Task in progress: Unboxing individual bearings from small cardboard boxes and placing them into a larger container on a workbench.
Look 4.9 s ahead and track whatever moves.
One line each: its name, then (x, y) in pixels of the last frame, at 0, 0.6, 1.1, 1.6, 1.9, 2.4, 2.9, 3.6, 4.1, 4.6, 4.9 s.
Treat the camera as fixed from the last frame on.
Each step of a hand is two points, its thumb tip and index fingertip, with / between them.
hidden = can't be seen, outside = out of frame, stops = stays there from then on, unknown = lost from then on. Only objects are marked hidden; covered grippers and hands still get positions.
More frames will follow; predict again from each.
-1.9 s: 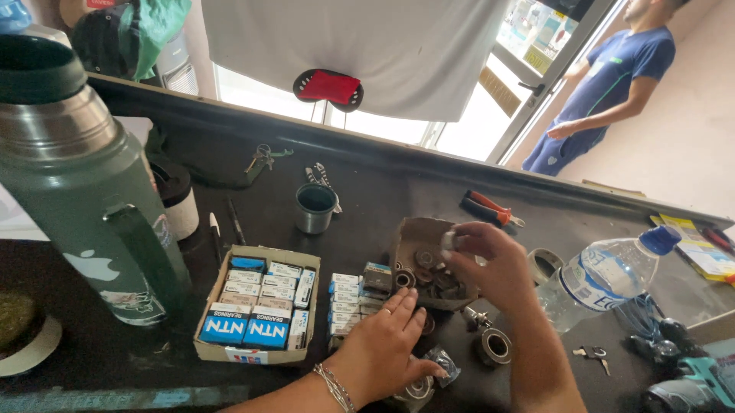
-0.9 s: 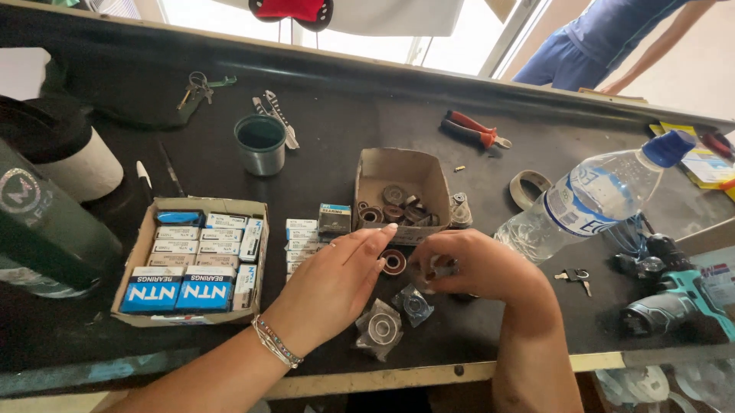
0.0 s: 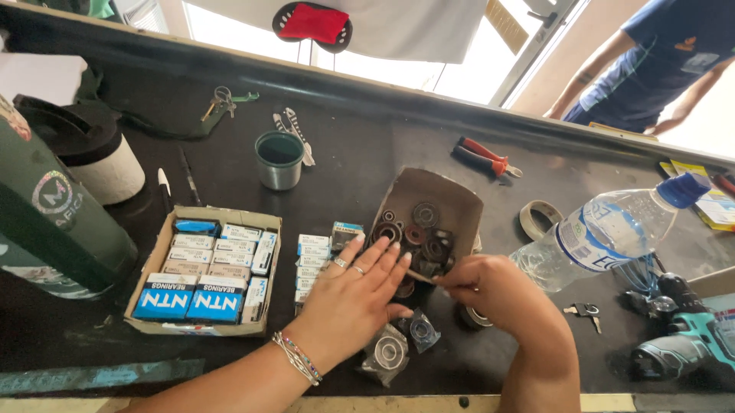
open brown cardboard box of loose bearings: (427, 226) (419, 226) (419, 225) (414, 223) (405, 221) (405, 221) (405, 221) (405, 221) (405, 221) (428, 232) (426, 230)
silver ball bearing: hidden hidden hidden (421, 216) (449, 258) (421, 283) (418, 286) (401, 289) stops
left hand: (411, 309)/(407, 256) (413, 317)/(401, 274) (412, 313)/(402, 265) (407, 310)/(401, 259) (398, 291)/(407, 254) (386, 281)/(401, 264) (390, 308)/(402, 281) (372, 318)/(368, 289) (380, 306)/(371, 294) (376, 291)/(390, 280) (381, 293)/(387, 287)
right hand: (448, 294)/(438, 289) (436, 235)/(412, 211) (428, 222)/(410, 210) (428, 222)/(423, 207) (454, 264)/(454, 254) (431, 285)/(424, 278) (435, 289)/(429, 284) (418, 302)/(420, 269) (433, 277)/(434, 243) (434, 299)/(425, 297) (431, 303)/(429, 286)

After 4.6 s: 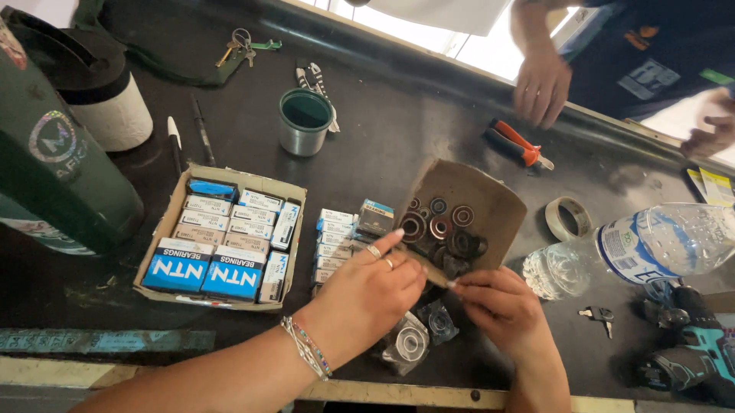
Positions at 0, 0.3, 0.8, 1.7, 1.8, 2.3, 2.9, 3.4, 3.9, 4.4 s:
open brown cardboard box of loose bearings: (462, 224) (458, 221) (460, 216) (451, 203) (444, 199) stops
brown-sealed ball bearing: hidden hidden hidden (485, 266) (478, 279) (459, 294) (453, 280) (422, 285) hidden hidden
silver ball bearing: (431, 284) (431, 284) (431, 284) (431, 284) (431, 284) (431, 284) (442, 270) (429, 255) stops
left hand: (404, 284)/(419, 273) (409, 286)/(415, 279) (410, 298)/(413, 293) (409, 274)/(443, 250) (418, 279)/(451, 254) (425, 301)/(439, 265) (445, 289)/(457, 236) (430, 280)/(435, 219) (424, 277)/(429, 221) (423, 278)/(430, 221)
right hand: (461, 296)/(453, 293) (458, 300)/(460, 283) (427, 251)/(422, 217) (482, 290)/(489, 250) (476, 306)/(476, 263) (465, 327)/(464, 281) (454, 304)/(466, 274) (425, 303)/(430, 272) (427, 298)/(437, 274) (422, 300)/(423, 277)

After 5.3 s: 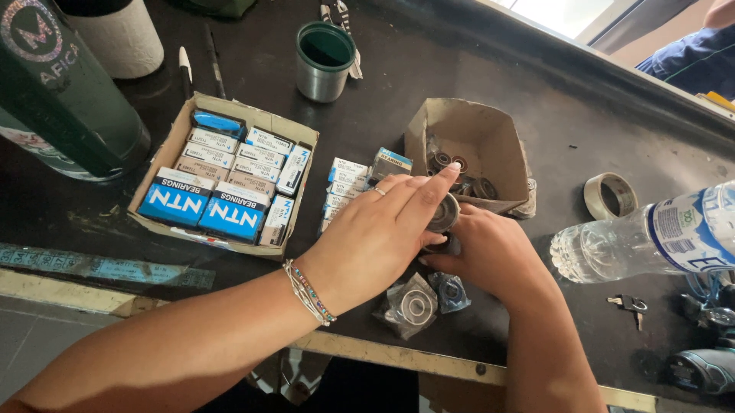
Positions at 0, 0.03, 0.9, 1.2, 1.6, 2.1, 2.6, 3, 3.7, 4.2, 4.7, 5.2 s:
open brown cardboard box of loose bearings: (469, 155) (469, 155) (469, 155) (467, 156) (466, 157) (467, 156) (466, 156) (466, 156) (471, 159) (472, 160) (477, 161) (481, 170)
silver ball bearing: (443, 212) (444, 212) (435, 206) (437, 238) (431, 245) (431, 244) hidden hidden hidden hidden hidden hidden
left hand: (440, 238)/(453, 171) (439, 238)/(453, 171) (434, 233)/(448, 162) (432, 260)/(460, 199) (417, 249)/(459, 220) (414, 238)/(454, 218) (408, 244)/(440, 215) (425, 236)/(473, 216) (415, 233)/(461, 210) (419, 233)/(466, 213) (429, 235)/(441, 225) (453, 242)/(443, 235)
right hand: (430, 264)/(440, 239) (430, 264)/(441, 239) (448, 241)/(455, 220) (477, 216)/(484, 189) (475, 217)/(479, 195) (473, 218)/(477, 195) (474, 219)/(478, 195) (469, 218)/(478, 194) (477, 223)/(480, 195) (475, 223)/(480, 195) (489, 217)/(480, 206) (491, 231)/(482, 221)

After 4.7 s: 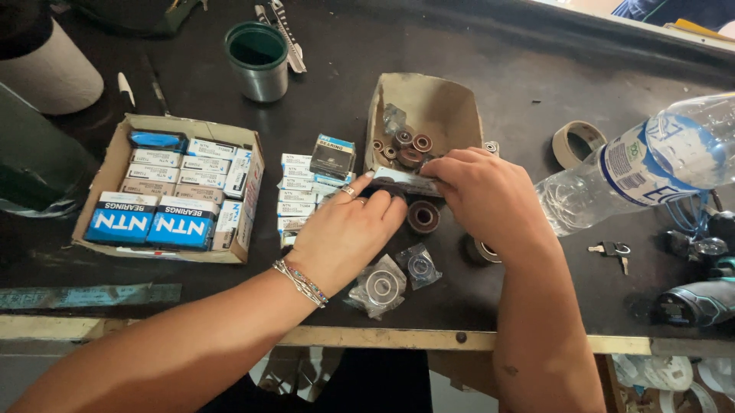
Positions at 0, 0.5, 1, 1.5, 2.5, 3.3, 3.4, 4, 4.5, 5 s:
open brown cardboard box of loose bearings: (424, 134) (424, 142) (432, 154) (428, 160) (426, 154) (403, 137) (403, 137) (403, 137) (406, 144) (433, 155)
black-sealed ball bearing: hidden hidden (441, 193) (441, 193) (439, 187) (390, 224) (389, 225) (392, 224) (391, 234) (391, 234)
left hand: (384, 216)/(394, 204) (405, 219)/(394, 213) (398, 224)/(394, 209) (382, 227)/(385, 226) (394, 218)/(392, 207) (376, 199)/(394, 165) (377, 198)/(393, 163) (379, 202)/(397, 168) (379, 213)/(395, 182) (383, 217)/(387, 205)
right hand: (442, 187)/(433, 178) (444, 201)/(435, 193) (446, 243)/(427, 222) (474, 154)/(471, 133) (434, 208)/(456, 170) (401, 249)/(416, 215) (399, 251)/(415, 216) (402, 248)/(408, 213) (445, 206)/(446, 185) (449, 246)/(450, 220)

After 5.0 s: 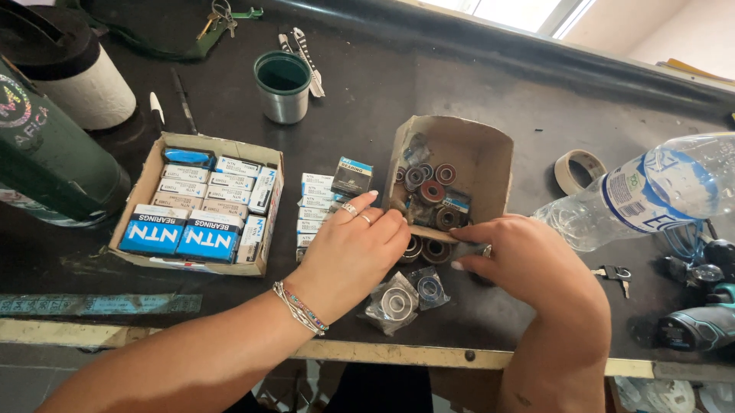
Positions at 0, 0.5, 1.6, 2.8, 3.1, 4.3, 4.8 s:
open brown cardboard box of loose bearings: (449, 179) (449, 184) (452, 184) (421, 162) stops
small black and blue bearing box: (456, 203) (457, 198) hidden (451, 205) (421, 225) (419, 231) (406, 230)
left hand: (399, 235)/(403, 224) (389, 241)/(394, 250) (407, 247)/(400, 242) (428, 247)/(410, 191) (409, 225)/(388, 155) (409, 230)/(402, 174) (408, 224)/(413, 183)
right hand: (461, 265)/(460, 240) (461, 204)/(456, 184) (466, 212)/(471, 195) (437, 205)/(455, 157) (409, 220)/(433, 178) (431, 210)/(433, 182) (411, 220)/(405, 169)

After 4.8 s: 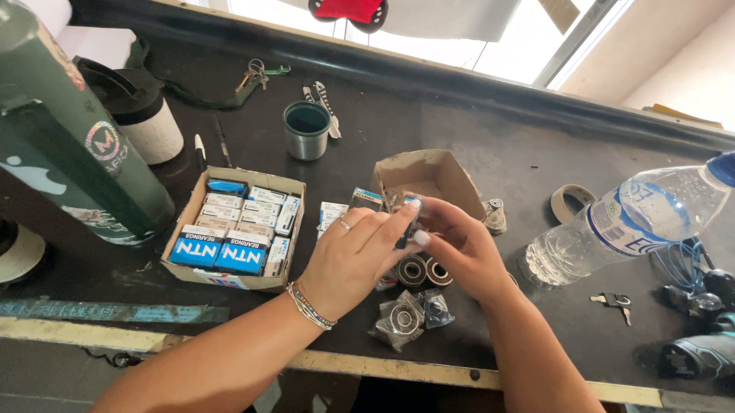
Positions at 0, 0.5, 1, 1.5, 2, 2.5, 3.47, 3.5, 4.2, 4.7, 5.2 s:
open brown cardboard box of loose bearings: (427, 189) (427, 189) (427, 189) (427, 189) (427, 189) (427, 189) (427, 189) (427, 189) (444, 204) (446, 217) (446, 208)
small black and blue bearing box: (408, 224) (416, 235) (434, 243) (439, 256) (443, 248) (427, 212) (371, 186) (374, 189) (366, 189) stops
left hand: (414, 240)/(417, 205) (415, 254)/(410, 200) (413, 243)/(419, 208) (403, 243)/(428, 234) (407, 241)/(430, 231) (385, 221)/(385, 201) (385, 192)/(376, 160) (389, 193)/(379, 158) (459, 299)/(431, 251) (454, 303)/(428, 262) (446, 274)/(452, 244)
right hand: (417, 239)/(411, 196) (418, 261)/(412, 212) (434, 271)/(436, 231) (432, 276)/(440, 250) (434, 279)/(439, 244) (416, 224)/(431, 193) (462, 199)/(476, 168) (465, 200)/(481, 165) (465, 215)/(474, 171) (457, 209)/(460, 184) (472, 194)/(475, 164)

